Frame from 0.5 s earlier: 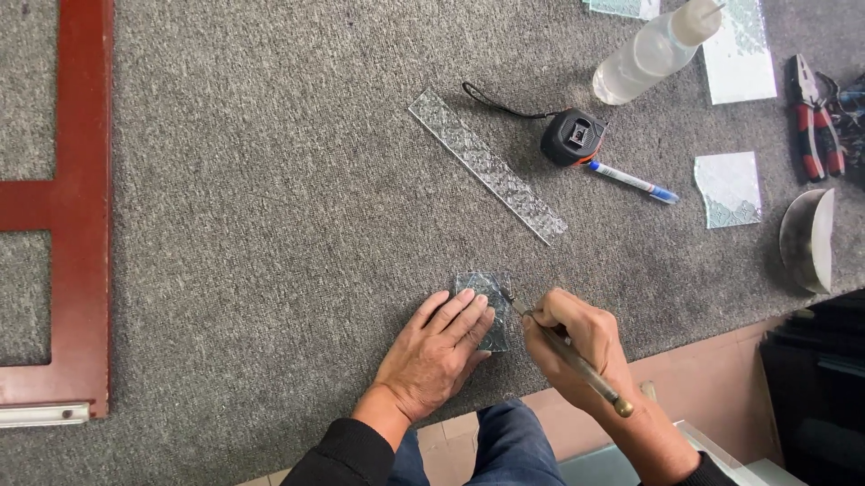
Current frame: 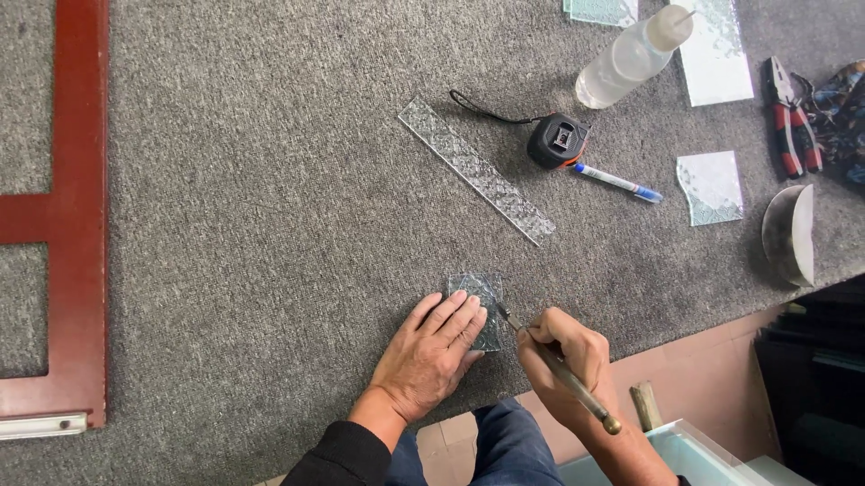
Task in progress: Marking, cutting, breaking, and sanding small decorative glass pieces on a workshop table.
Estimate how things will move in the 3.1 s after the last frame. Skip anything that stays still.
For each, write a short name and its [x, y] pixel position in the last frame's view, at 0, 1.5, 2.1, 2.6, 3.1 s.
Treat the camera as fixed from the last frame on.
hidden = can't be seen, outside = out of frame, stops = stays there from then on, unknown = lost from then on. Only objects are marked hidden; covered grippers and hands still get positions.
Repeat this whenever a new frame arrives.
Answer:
metal glass cutter: [560, 370] hidden [657, 227] stops
red and black pliers: [792, 119] hidden hidden outside [563, 424]
small curved patterned glass piece: [472, 311] hidden [418, 301] stops
small clear textured glass piece: [480, 316] hidden [473, 312] [505, 341] [520, 352]

